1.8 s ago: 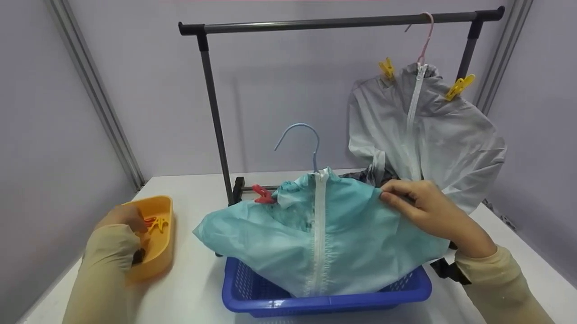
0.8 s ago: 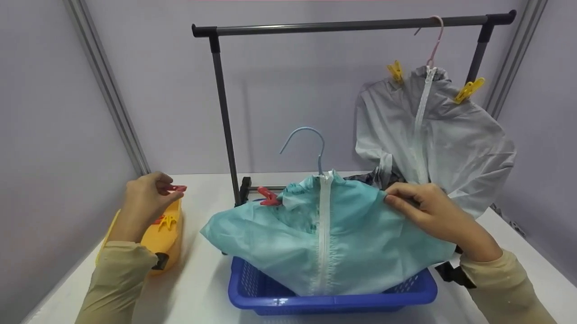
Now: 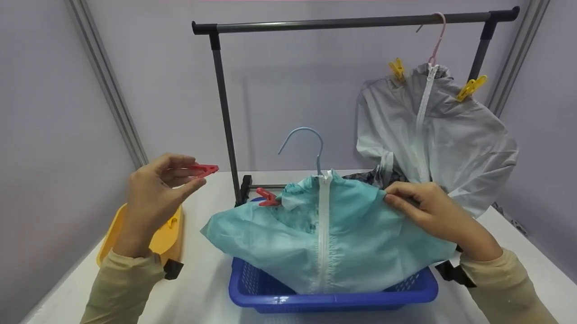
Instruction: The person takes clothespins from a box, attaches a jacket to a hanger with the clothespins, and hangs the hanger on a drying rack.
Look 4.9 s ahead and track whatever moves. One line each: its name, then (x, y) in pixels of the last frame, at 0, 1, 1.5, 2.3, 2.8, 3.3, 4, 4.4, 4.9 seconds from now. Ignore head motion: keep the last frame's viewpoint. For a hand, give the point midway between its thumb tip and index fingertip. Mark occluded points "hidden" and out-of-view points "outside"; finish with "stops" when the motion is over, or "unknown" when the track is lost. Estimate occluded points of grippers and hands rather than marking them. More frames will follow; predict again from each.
light blue hanger: (318, 162) (319, 162) (318, 162) (317, 160) (316, 162) (318, 146) (315, 139) (311, 141) (310, 141)
red clothespin: (203, 170) (254, 191) (303, 205) hidden hidden (354, 184) (351, 181) hidden hidden
red clothespin: (268, 198) (270, 201) (269, 200) (267, 197) (265, 199) (263, 194) (259, 195) (256, 199) hidden
left hand: (197, 173) (241, 196) (293, 207) (355, 192) (348, 204) (352, 185) (350, 178) stops

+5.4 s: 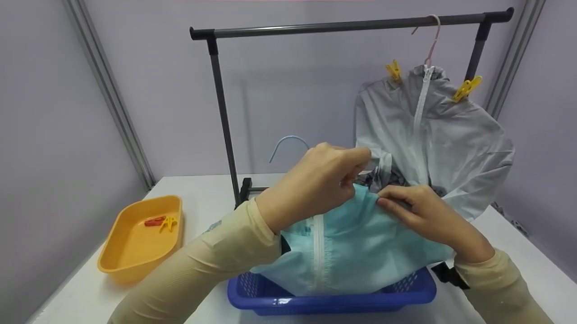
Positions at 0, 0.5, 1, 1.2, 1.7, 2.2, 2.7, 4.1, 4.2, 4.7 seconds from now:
light blue hanger: (306, 144) (306, 145) (300, 143) (303, 146) (304, 158) (306, 154) (308, 156) (309, 172) stops
left hand: (341, 178) (341, 178) (336, 178) (338, 182) (346, 190) (350, 190) (357, 179) (245, 209) (245, 211) (246, 220)

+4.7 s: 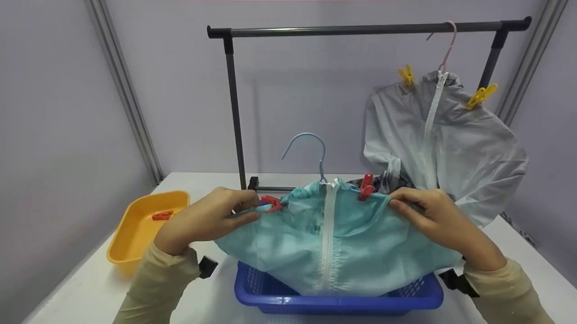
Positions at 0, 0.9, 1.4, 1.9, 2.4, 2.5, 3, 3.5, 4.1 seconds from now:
teal zip jacket: (331, 239) (335, 232) (340, 227) (339, 223) (338, 221) (339, 221) (346, 212) (354, 193) (363, 188)
light blue hanger: (322, 169) (334, 156) (347, 146) (348, 138) (351, 132) (349, 131) (355, 122) (384, 94) (392, 83)
red clothespin: (367, 186) (378, 176) (388, 170) (389, 167) (387, 164) (387, 162) (395, 151) (420, 130) (429, 124)
red clothespin: (270, 203) (276, 190) (284, 175) (280, 166) (281, 158) (280, 157) (288, 150) (310, 114) (315, 108)
left hand: (255, 217) (246, 213) (252, 206) (239, 197) (238, 189) (238, 188) (258, 181) (280, 185) (320, 250)
right hand: (388, 207) (400, 199) (409, 194) (410, 192) (408, 194) (409, 196) (424, 185) (442, 170) (453, 165)

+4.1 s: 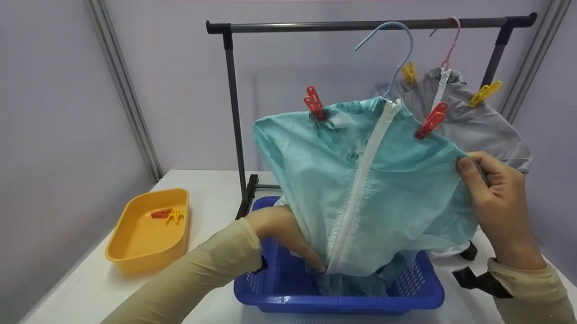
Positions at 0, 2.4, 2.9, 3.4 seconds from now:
teal zip jacket: (362, 185) (367, 169) (370, 162) (376, 162)
light blue hanger: (393, 79) (407, 71) (416, 67) (424, 65)
red clothespin: (431, 121) (436, 116) (444, 111) (449, 110)
red clothespin: (315, 103) (332, 88) (341, 79) (348, 74)

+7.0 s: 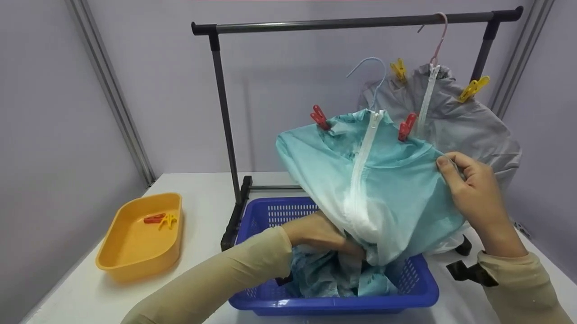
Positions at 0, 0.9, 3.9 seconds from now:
teal zip jacket: (370, 184) (365, 203) (365, 131)
light blue hanger: (376, 95) (354, 121) (382, 31)
red clothespin: (407, 127) (389, 145) (415, 72)
red clothespin: (320, 118) (308, 152) (316, 56)
left hand: (365, 247) (348, 299) (324, 150)
right hand: (435, 161) (426, 172) (443, 116)

